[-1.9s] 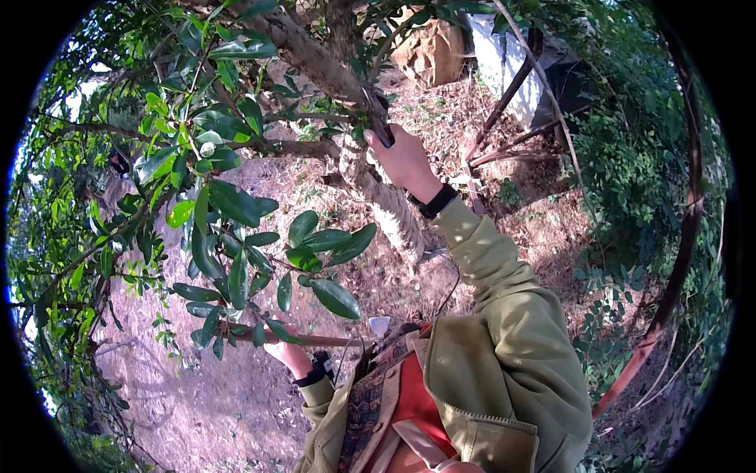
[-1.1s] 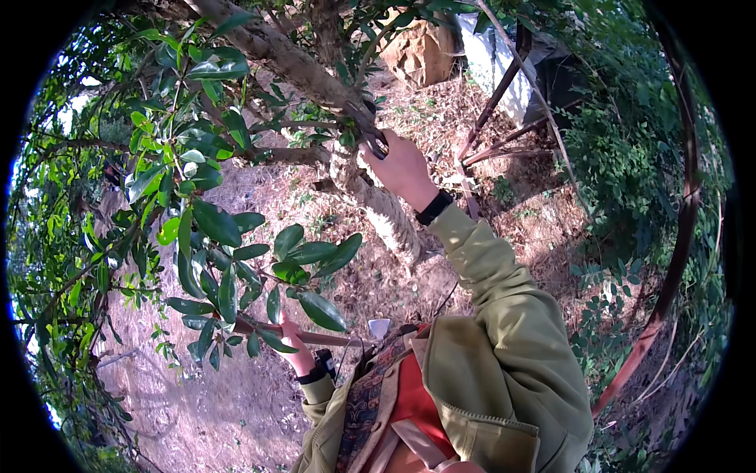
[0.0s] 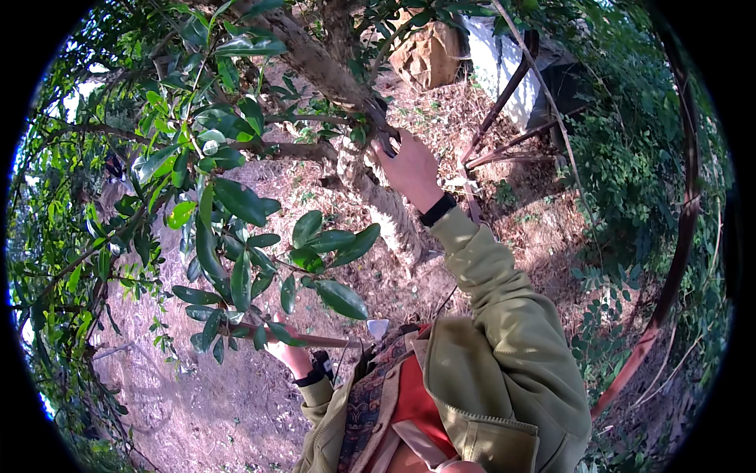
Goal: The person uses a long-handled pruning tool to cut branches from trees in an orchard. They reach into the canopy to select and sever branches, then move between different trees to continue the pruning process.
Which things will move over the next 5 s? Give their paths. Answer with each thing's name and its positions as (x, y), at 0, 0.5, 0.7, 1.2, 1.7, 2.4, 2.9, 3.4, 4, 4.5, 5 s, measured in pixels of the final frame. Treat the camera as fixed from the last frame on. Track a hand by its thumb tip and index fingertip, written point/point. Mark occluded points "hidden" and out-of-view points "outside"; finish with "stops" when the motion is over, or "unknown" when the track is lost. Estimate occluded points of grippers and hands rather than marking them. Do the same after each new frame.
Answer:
pruning shears with red handles: (386, 138) (403, 162) (392, 190) (373, 199) (382, 208) (382, 186) (373, 183) (381, 165) (359, 194) (367, 186) (369, 183)
right hand: (377, 145)/(400, 137) (394, 169)/(408, 165) (387, 199)/(402, 199) (358, 190)/(365, 207) (369, 202)/(374, 213) (379, 174)/(380, 189) (362, 182)/(366, 191) (369, 164)/(373, 173) (348, 201)/(355, 193) (359, 189)/(370, 178) (358, 186)/(366, 180)

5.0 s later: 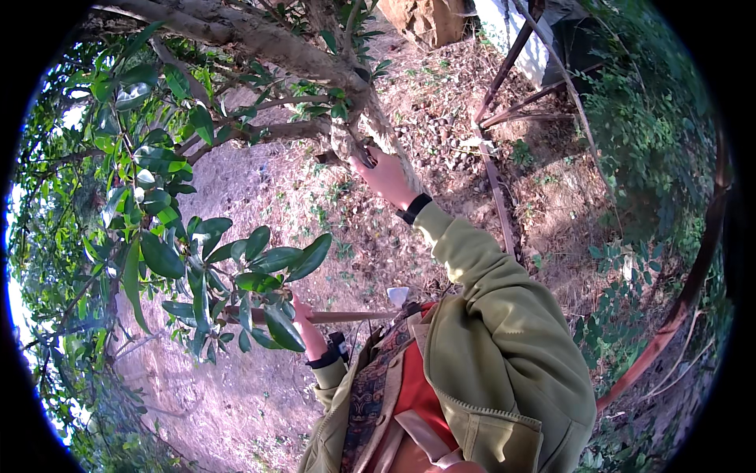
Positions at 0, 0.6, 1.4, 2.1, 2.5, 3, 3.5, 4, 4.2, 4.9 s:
pruning shears with red handles: (365, 156) (369, 149) (368, 160) (363, 147) (371, 169) (364, 161) (364, 150) (355, 156) (357, 148) (365, 178)
long wooden-handled tool with metal blade: (321, 317) (319, 316) (325, 307) (325, 309) (324, 309) (330, 315) (342, 314) (347, 315) (346, 316) (322, 308)
left hand: (293, 296)/(297, 307) (291, 296)/(294, 307) (297, 283)/(298, 294) (289, 287)/(290, 299) (288, 289)/(290, 299) (287, 293)/(288, 304) (289, 293)/(278, 291) (289, 294)/(292, 303) (286, 297)/(292, 303) (288, 284)/(286, 297)
right hand: (352, 161)/(362, 153) (355, 154)/(369, 160) (357, 159)/(373, 179) (349, 150)/(363, 165) (355, 159)/(368, 175) (353, 159)/(365, 175) (349, 143)/(358, 155) (344, 145)/(350, 157) (339, 134)/(346, 147) (356, 177)/(365, 188)

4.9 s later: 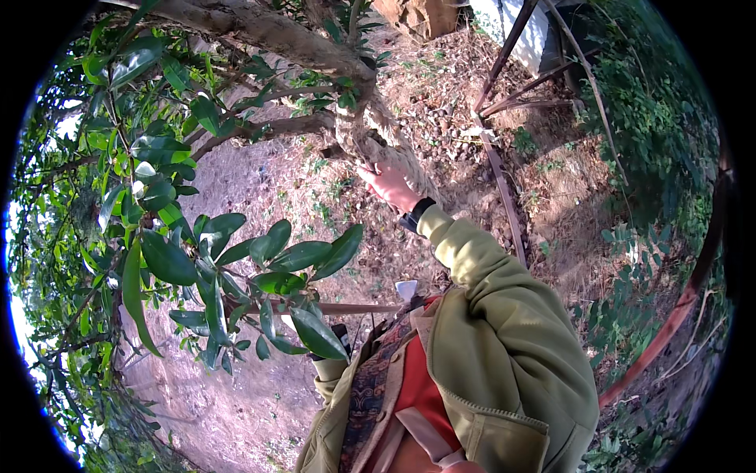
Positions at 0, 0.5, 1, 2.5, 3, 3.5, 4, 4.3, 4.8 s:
pruning shears with red handles: (370, 173) (371, 190) (352, 176) (326, 167) (313, 167) (312, 168) (321, 171) (322, 157) (326, 145)
long wooden-handled tool with metal blade: (334, 309) (336, 309) (335, 313) (333, 324) (326, 320) (326, 320) (331, 321) (332, 326) (376, 308)
left hand: (298, 287)/(297, 299) (296, 292)/(297, 305) (292, 301)/(293, 315) (284, 324)/(282, 328) (286, 311)/(287, 323) (284, 314)/(284, 324) (283, 318)/(284, 324) (285, 319)/(287, 325) (292, 321)/(295, 328)
right hand: (360, 172)/(370, 183) (357, 188)/(366, 200) (342, 181)/(355, 193) (310, 157)/(320, 173) (297, 159)/(311, 174) (305, 148)/(303, 166) (317, 144)/(316, 161) (308, 148)/(320, 156) (313, 138)/(320, 155)

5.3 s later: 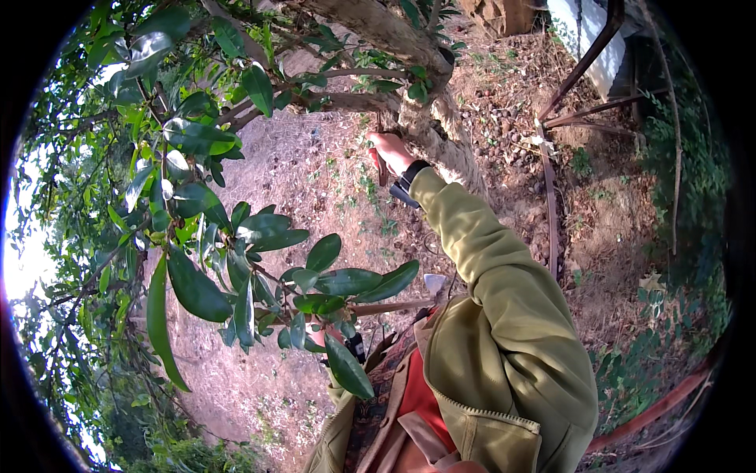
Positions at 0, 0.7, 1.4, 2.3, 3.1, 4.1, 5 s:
pruning shears with red handles: (379, 150) (345, 118) (359, 163) (403, 229) (390, 255) (368, 283) (365, 283)
long wooden-handled tool with metal blade: (366, 309) (379, 313) (379, 309) (325, 317) (328, 346) (356, 311) (362, 318)
left hand: (315, 299)/(314, 305) (312, 315)/(306, 307) (308, 304)/(308, 303) (328, 302)/(333, 315) (329, 329)/(336, 342) (334, 295)/(329, 276) (175, 292)/(172, 293)
right hand: (368, 133)/(372, 151) (333, 101)/(339, 115) (351, 136)/(352, 145) (389, 212)/(383, 222) (370, 246)/(373, 253) (349, 296)/(346, 277) (350, 301)/(347, 282)

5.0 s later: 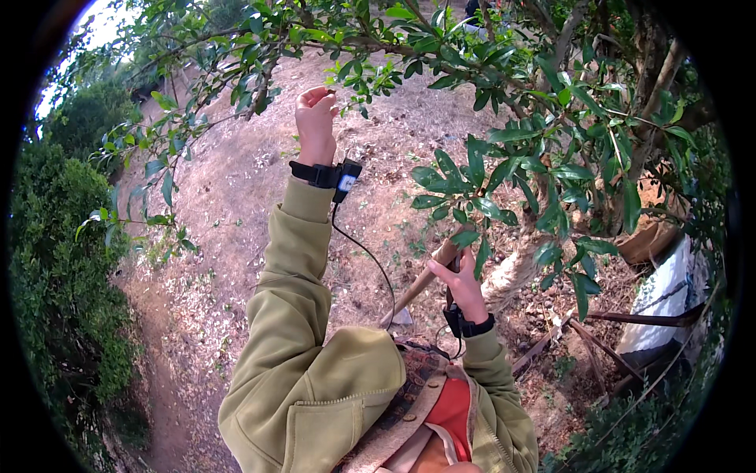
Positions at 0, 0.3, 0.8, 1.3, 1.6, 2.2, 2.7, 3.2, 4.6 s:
pruning shears with red handles: (455, 266) (454, 265) (466, 273) (464, 271) (465, 271) (466, 273) stops
long wooden-handled tool with metal blade: (422, 281) (423, 280) (436, 282) stops
left hand: (329, 89)/(322, 87) (366, 78)/(362, 70) (389, 50)/(388, 46) (389, 57)/(381, 52) (390, 55)/(379, 51) (387, 65)/(383, 56) (378, 52)/(382, 40) (392, 64)/(397, 59) (353, 40)/(365, 28)
right hand: (433, 263)/(443, 250) (433, 263)/(443, 247) (442, 270)/(456, 255) (442, 266)/(456, 253) (442, 266)/(456, 253) (443, 268)/(457, 252) stops

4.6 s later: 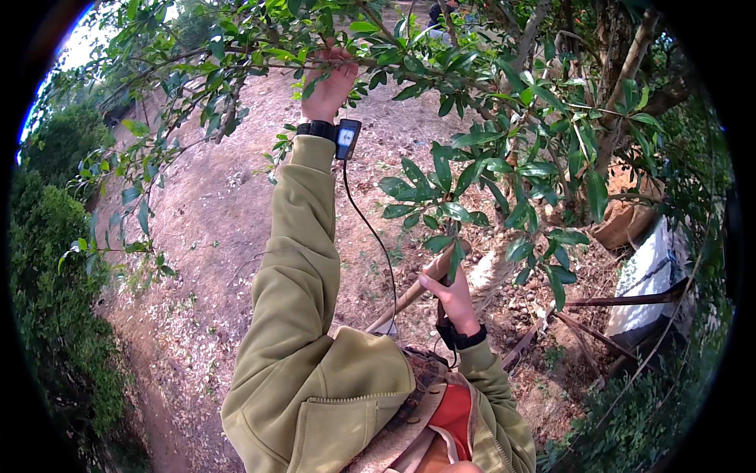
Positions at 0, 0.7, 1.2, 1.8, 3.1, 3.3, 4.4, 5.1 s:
left hand: (317, 54)/(328, 42) (317, 54)/(323, 60) (319, 56)/(320, 56) (309, 65)/(315, 60) (329, 94)/(334, 89) (373, 117)/(380, 106) (422, 96)/(432, 90) (458, 155)/(472, 151)

